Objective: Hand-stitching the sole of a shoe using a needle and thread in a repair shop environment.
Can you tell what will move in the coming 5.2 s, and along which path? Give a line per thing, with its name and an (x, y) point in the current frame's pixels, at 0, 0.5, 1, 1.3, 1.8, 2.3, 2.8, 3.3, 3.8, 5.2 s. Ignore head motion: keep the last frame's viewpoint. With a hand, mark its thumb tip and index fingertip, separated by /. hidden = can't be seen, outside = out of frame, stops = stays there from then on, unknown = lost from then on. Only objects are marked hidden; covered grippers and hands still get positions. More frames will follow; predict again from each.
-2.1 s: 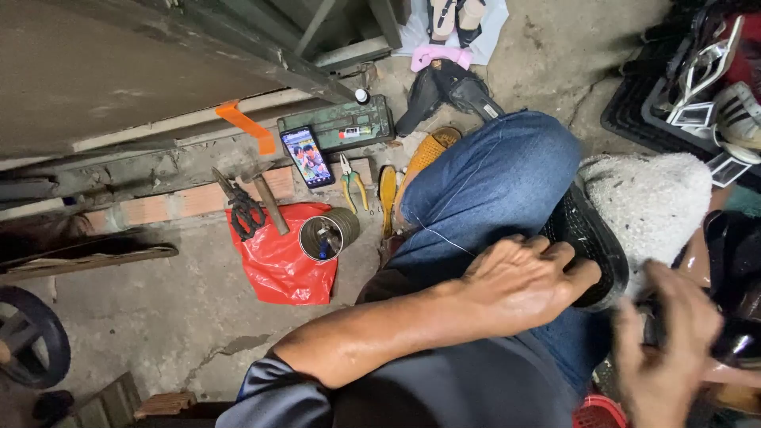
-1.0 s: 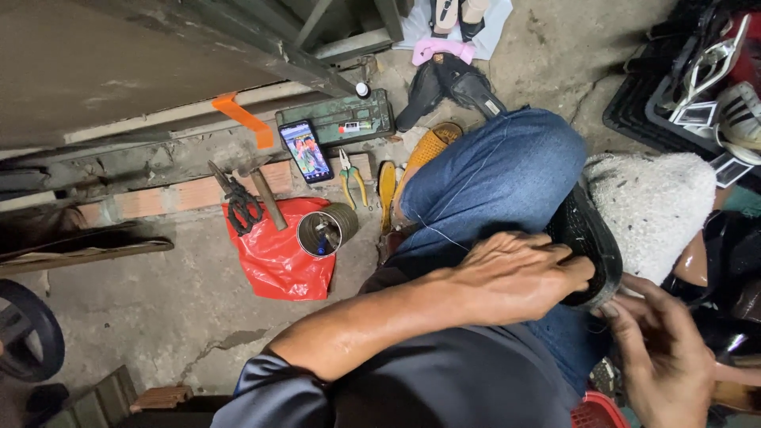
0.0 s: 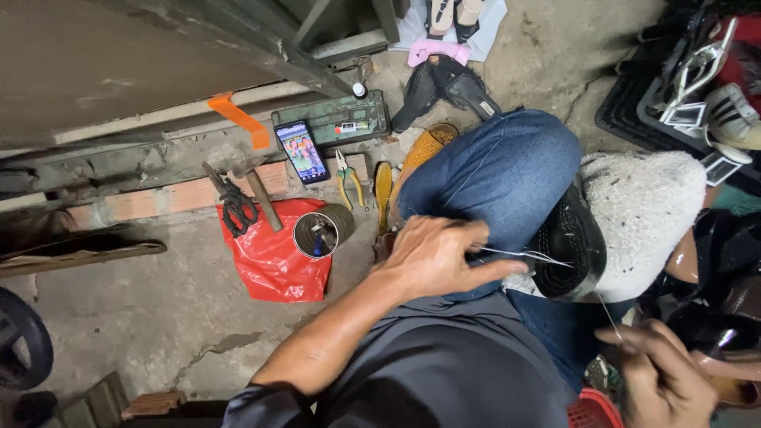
black shoe with white stitching: (570, 241) (570, 241) (597, 248) (611, 246) (601, 238) (590, 246) (594, 243) (598, 242) (603, 244) (599, 239)
white stitching thread: (521, 253) (553, 243) (590, 262) (602, 283) (458, 249) (530, 248) (497, 254) (456, 250) (449, 254) (449, 249)
stitching awl: (473, 246) (478, 254) (547, 271) (519, 272) (474, 273) (430, 274) (515, 304) (599, 332) stops
left hand: (518, 272)/(466, 253) (511, 258)/(468, 269) (558, 276)/(575, 264) (606, 309)/(581, 311) (606, 284)/(610, 276) (462, 296)/(435, 300) (339, 216)/(341, 207) (552, 313)/(567, 302) (561, 313)/(611, 288) (563, 312)/(612, 288)
right hand: (626, 346)/(603, 332) (546, 311)/(614, 272) (622, 309)/(628, 302) (633, 308)/(620, 316) (627, 314)/(626, 323) (636, 319)/(623, 328) (641, 313)/(631, 323) (640, 314)/(627, 321) (702, 320)/(688, 331) (619, 311)/(632, 300)

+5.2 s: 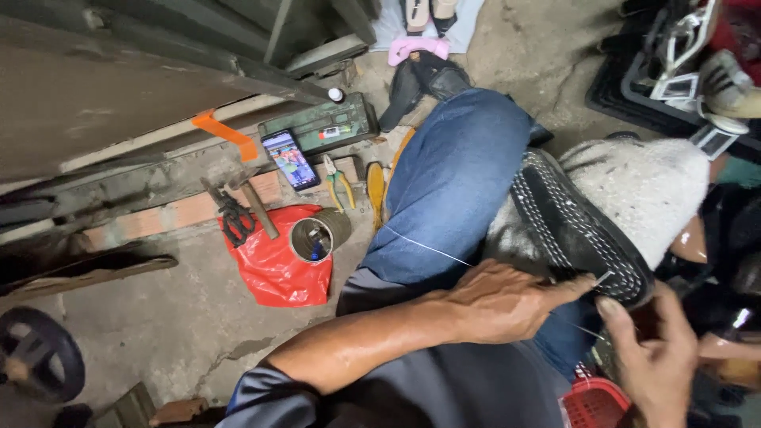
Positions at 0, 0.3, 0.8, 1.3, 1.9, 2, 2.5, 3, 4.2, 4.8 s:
black shoe with white stitching: (579, 228) (577, 223) (596, 228) (592, 224) (588, 223) (588, 225) (579, 227) (575, 221) (571, 219) (566, 222)
white stitching thread: (430, 248) (435, 248) (451, 244) (442, 245) (434, 246) (438, 245) (437, 250) (419, 243) (428, 241) (419, 235)
left hand: (546, 306)/(596, 278) (550, 307)/(601, 279) (564, 293)/(615, 269) (556, 298)/(609, 272) (542, 298)/(602, 274) (551, 300)/(612, 274) (592, 292)/(610, 286) (568, 274)/(620, 268) (556, 272)/(571, 262) (562, 273)/(545, 265)
right hand: (609, 302)/(623, 288) (602, 301)/(627, 331) (638, 301)/(632, 330) (637, 297)/(626, 323) (617, 295)/(611, 298) (609, 299)/(606, 295) (604, 296)/(620, 320) (592, 286)/(616, 313) (659, 298)/(656, 290) (594, 291)/(609, 258)

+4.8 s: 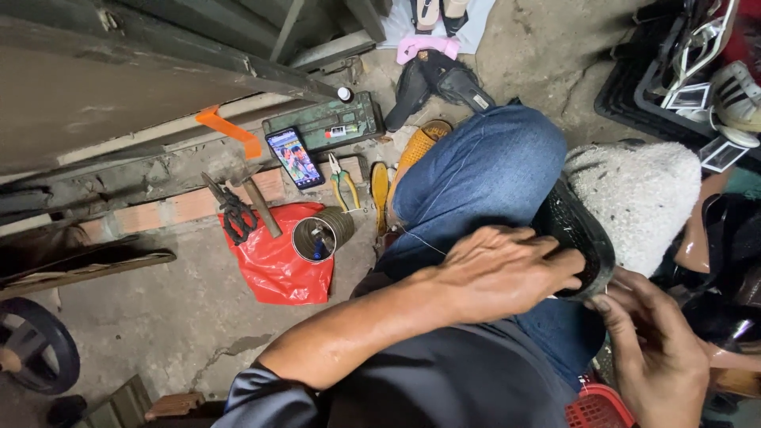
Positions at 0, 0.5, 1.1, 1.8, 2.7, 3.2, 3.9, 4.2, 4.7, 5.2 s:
black shoe with white stitching: (577, 235) (550, 234) (550, 234) (591, 238) (597, 234) (592, 241) (588, 238) (600, 237) (613, 236) (598, 237)
white stitching thread: (424, 241) (473, 235) (531, 262) (431, 250) (452, 256) (540, 264) (565, 259) (467, 230) (456, 231) (461, 229)
stitching awl: hidden (417, 225) (471, 256) (561, 275) (491, 272) (456, 271) (530, 301) (563, 314) (621, 338) (610, 333)
left hand: (571, 287)/(553, 277) (457, 242)/(403, 234) (503, 264)/(493, 263) (596, 286)/(582, 278) (605, 291)/(598, 274) (488, 289)/(467, 289) (547, 281)/(568, 231) (591, 289)/(614, 290) (584, 298)/(624, 282) (576, 320)/(616, 274)
right hand: (601, 304)/(617, 271) (581, 302)/(579, 288) (653, 391)/(623, 374) (597, 304)/(651, 274) (623, 307)/(661, 294) (623, 309)/(657, 299) (608, 312)/(639, 301) (605, 311)/(627, 311) (667, 305)/(684, 305) (654, 309)/(656, 312)

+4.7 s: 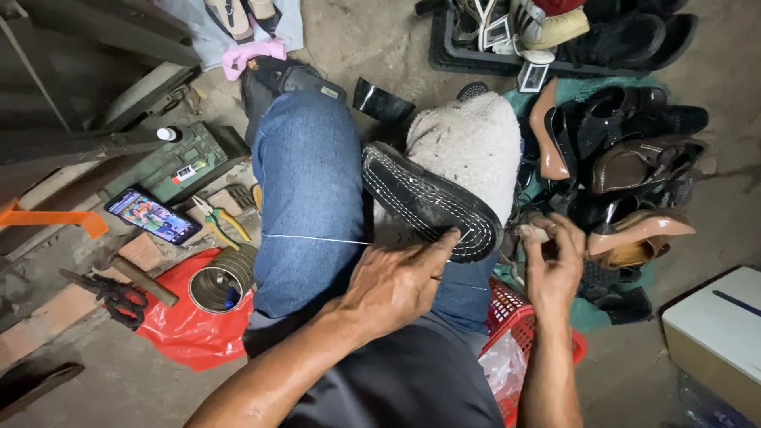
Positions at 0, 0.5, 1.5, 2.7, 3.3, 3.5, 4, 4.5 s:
black shoe with white stitching: (430, 200) (430, 201) (431, 196) (476, 223) (478, 218) (476, 217) (430, 216) (422, 217)
white stitching thread: (319, 239) (320, 236) (320, 235) (346, 232) (351, 230) (346, 230) (311, 233) (284, 235)
stitching awl: (472, 287) (473, 281) (461, 273) hidden hidden hidden hidden hidden
left hand: (435, 263)/(460, 235) (445, 281)/(463, 225) (446, 271)/(459, 226) (435, 263)/(478, 232) (434, 258)/(482, 226) (432, 255)/(479, 221) (397, 227)/(442, 195) (406, 207)/(450, 190)
right hand: (525, 229)/(537, 224) (501, 244)/(504, 246) (468, 254)/(491, 261) (497, 238)/(496, 235) (495, 236)/(496, 230) (493, 234)/(502, 247) (445, 217)/(468, 222) (446, 212)/(475, 211)

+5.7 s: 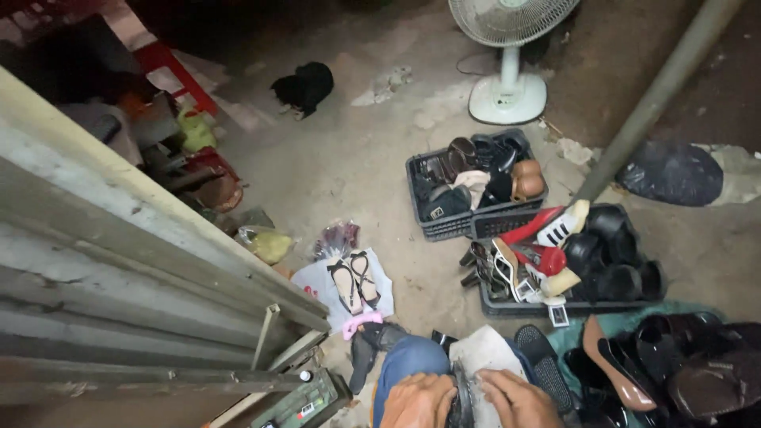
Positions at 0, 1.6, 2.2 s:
black shoe with white stitching: (460, 398) (454, 407) (473, 424)
left hand: (453, 390)/(446, 399) (445, 392)/(442, 401) (452, 420)/(455, 414)
right hand: (489, 384)/(477, 376) (484, 425)/(494, 387) (486, 411)/(489, 402)

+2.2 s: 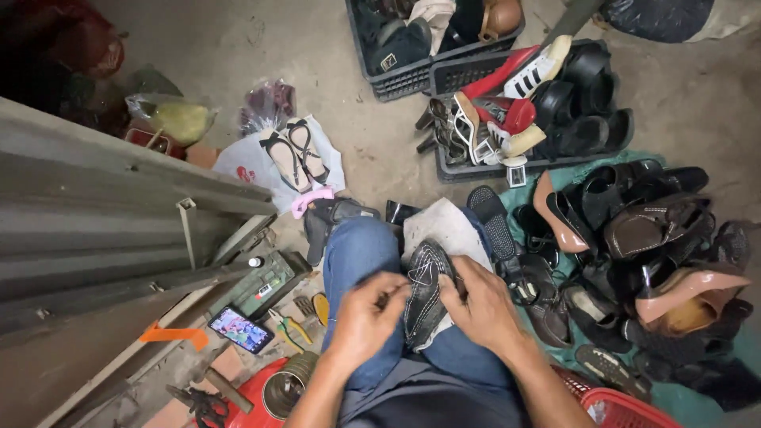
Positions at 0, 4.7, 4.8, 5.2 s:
black shoe with white stitching: (428, 291) hidden (439, 273) (444, 279)
white stitching thread: (419, 279) (400, 263) (400, 267) (409, 274)
left hand: (407, 291)/(410, 285) (351, 276)/(359, 269) (305, 298)/(307, 283) (223, 356)/(219, 350)

